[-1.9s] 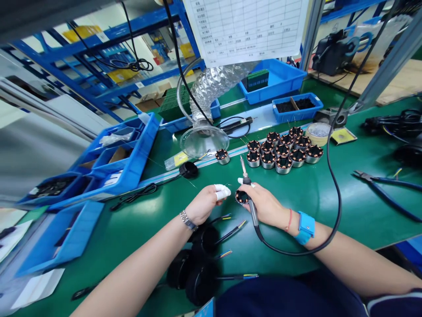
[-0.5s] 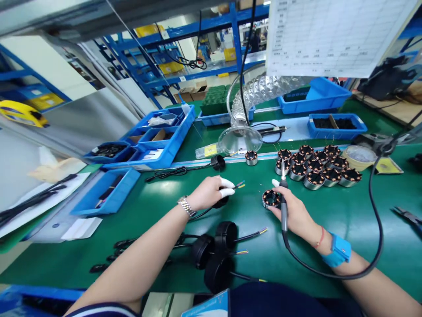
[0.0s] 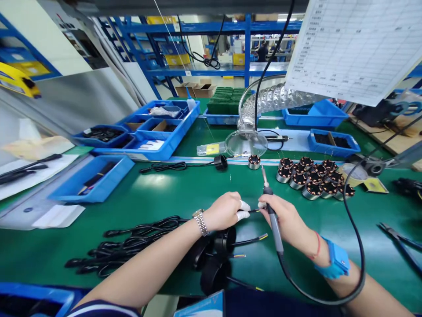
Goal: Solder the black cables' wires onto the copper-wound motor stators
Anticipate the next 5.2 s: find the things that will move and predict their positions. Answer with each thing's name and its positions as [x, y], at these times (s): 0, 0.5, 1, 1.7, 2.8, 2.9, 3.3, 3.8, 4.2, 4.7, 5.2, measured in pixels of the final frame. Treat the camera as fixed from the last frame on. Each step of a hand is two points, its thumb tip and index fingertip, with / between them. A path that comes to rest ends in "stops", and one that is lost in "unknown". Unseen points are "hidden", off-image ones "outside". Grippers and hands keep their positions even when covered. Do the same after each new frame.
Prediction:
grey soldering iron: [272, 211] [275, 213] [278, 211] [285, 210] [287, 205] [285, 207] [311, 219] [309, 207] stops
black cable with round cap: [226, 220] [223, 219] [227, 221] [225, 216] [235, 200] [237, 199] stops
left hand: [249, 215]/[250, 216] [247, 203]/[250, 207] [255, 213]/[256, 214] [253, 206]/[251, 212] [252, 194]/[252, 198] [254, 194]/[253, 198] stops
right hand: [265, 210]/[258, 206] [261, 213]/[262, 203] [260, 211]/[267, 198] [264, 211]/[269, 197] [275, 213]/[276, 196] [274, 215]/[273, 198] [288, 207]/[285, 195] [289, 202]/[288, 201] stops

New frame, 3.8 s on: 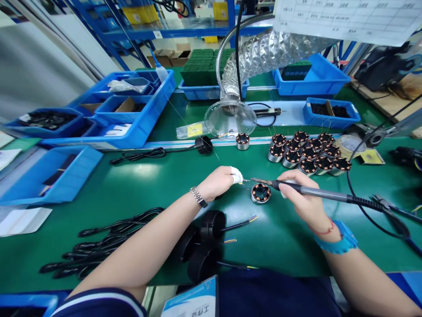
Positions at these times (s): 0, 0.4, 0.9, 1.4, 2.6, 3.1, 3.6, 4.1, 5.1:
grey soldering iron: [303, 189] [301, 189] [301, 188] [302, 188] [305, 187] [302, 189] [261, 191] [273, 189] [276, 192]
black cable with round cap: [222, 188] [222, 188] [222, 188] [222, 188] [223, 187] [222, 187] [221, 190] [219, 198] [217, 199]
right hand: [281, 185]/[279, 184] [278, 185]/[277, 184] [278, 184]/[277, 183] [278, 184]/[277, 183] [283, 182]/[280, 178] [282, 181]/[279, 172] [250, 189]/[244, 182] [252, 189]/[256, 174] [254, 191]/[257, 177]

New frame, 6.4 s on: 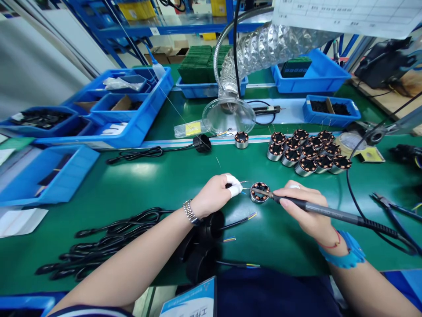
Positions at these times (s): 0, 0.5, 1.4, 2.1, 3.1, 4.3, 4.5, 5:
grey soldering iron: [307, 206] [303, 204] [303, 203] [305, 203] [262, 197] [270, 197] stops
black cable with round cap: [222, 195] [221, 195] [221, 194] [221, 194] [221, 195] [219, 198] [219, 198] [214, 209]
left hand: [240, 188]/[241, 194] [240, 189]/[241, 193] [240, 188]/[241, 193] [240, 186]/[241, 192] [241, 188]/[242, 191] [219, 184]/[224, 180] [219, 183]/[223, 185] [242, 192]/[244, 195]
right hand: [282, 201]/[275, 196] [278, 200]/[271, 194] [278, 200]/[271, 194] [280, 198]/[273, 192] [252, 196]/[245, 188] [253, 197]/[254, 181] stops

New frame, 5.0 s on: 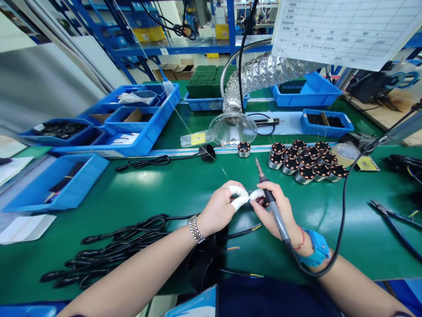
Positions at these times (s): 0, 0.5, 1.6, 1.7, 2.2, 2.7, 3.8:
grey soldering iron: [272, 203] [277, 205] [274, 203] [281, 205] [309, 217] stops
black cable with round cap: [220, 214] [217, 211] [216, 201] stops
right hand: [254, 203]/[257, 188] [254, 203]/[259, 190] [259, 202]/[259, 186] [268, 204]/[264, 191] [288, 212]/[280, 206] stops

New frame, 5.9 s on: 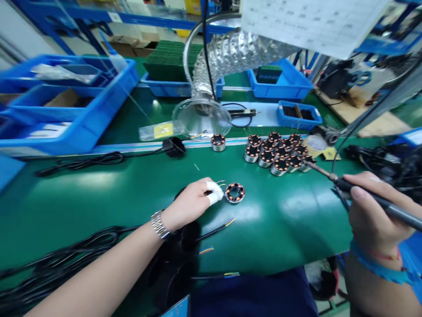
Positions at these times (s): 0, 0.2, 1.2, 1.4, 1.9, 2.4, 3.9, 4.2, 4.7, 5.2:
grey soldering iron: [366, 196] [406, 177] [245, 200] [268, 192] [258, 182] [260, 183] [245, 186] [244, 185] [244, 186] [240, 184]
copper-wound motor stator: [235, 193] [235, 193] [237, 194] [249, 211] [251, 209] [251, 210] [241, 199] stops
black cable with round cap: [186, 199] [189, 199] [186, 198] [185, 204] [180, 208] [182, 206] [197, 197] [196, 197] stops
left hand: [222, 194]/[223, 201] [224, 194]/[223, 201] [208, 193]/[212, 184] [206, 194]/[208, 198] [201, 198]/[194, 209] [202, 199]/[203, 203] [224, 192]/[226, 192] stops
right hand: [366, 183]/[367, 169] [371, 163]/[369, 152] [239, 203]/[234, 195] [246, 195]/[242, 185] [245, 188]/[243, 183] [247, 191]/[243, 184] [237, 190]/[232, 177] [235, 192]/[231, 176] [233, 190]/[231, 176] [233, 188]/[229, 175]

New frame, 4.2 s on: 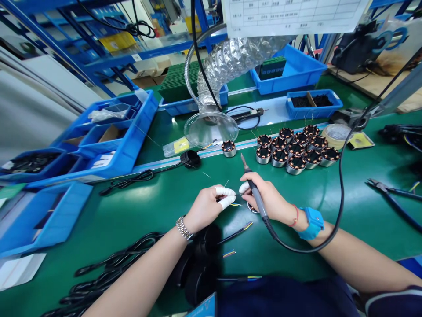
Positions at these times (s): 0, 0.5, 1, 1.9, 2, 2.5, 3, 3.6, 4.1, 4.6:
grey soldering iron: [255, 190] [255, 191] [251, 190] [255, 196] [256, 196] [258, 194] [256, 194] [257, 193] [257, 203] [259, 201]
left hand: [236, 199]/[237, 198] [237, 200]/[239, 197] [236, 199]/[240, 198] [236, 198]/[235, 203] [240, 198]/[240, 202] [240, 199]/[239, 202] [238, 199]/[237, 202] [238, 199]/[240, 202] [230, 209]/[232, 204] [236, 206]/[241, 203]
right hand: [246, 197]/[241, 182] [244, 196]/[241, 182] [245, 194]/[239, 182] [251, 199]/[243, 190] [250, 199]/[243, 190] [249, 199]/[244, 186] [246, 200]/[242, 184] [247, 199]/[242, 183] [250, 208]/[243, 195] [252, 203]/[244, 196]

